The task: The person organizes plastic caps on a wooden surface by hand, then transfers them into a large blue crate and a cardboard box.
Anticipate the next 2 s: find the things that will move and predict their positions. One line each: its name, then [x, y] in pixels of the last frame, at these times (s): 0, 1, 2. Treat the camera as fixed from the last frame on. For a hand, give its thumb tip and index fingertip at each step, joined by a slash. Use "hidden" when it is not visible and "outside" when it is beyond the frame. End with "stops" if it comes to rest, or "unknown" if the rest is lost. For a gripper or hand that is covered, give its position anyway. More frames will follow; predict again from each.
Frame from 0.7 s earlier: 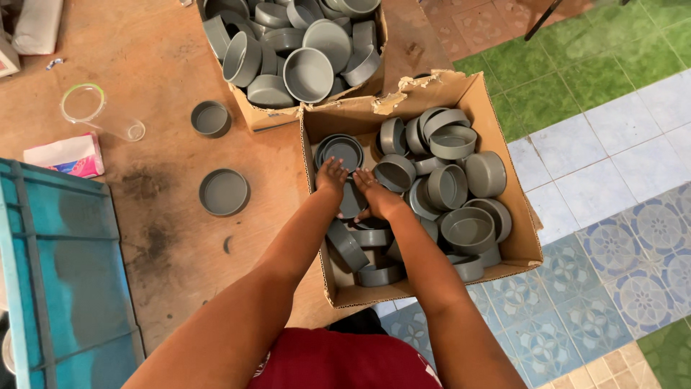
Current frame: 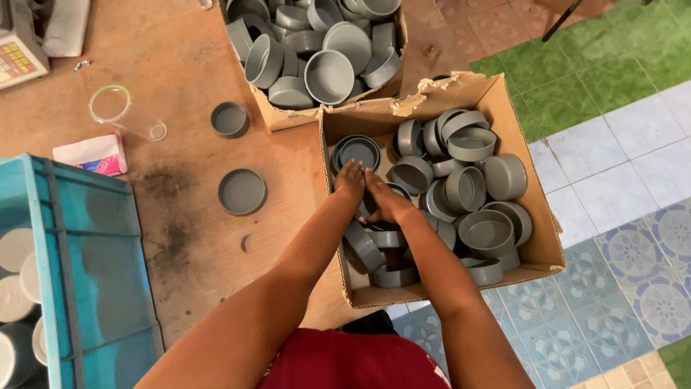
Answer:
gray plastic cap: [367, 200] [366, 200] [329, 183]
left hand: [357, 195]/[368, 173] [354, 195]/[367, 174] [310, 182]/[313, 147]
right hand: [365, 224]/[368, 169] [367, 221]/[367, 171] [333, 212]/[329, 142]

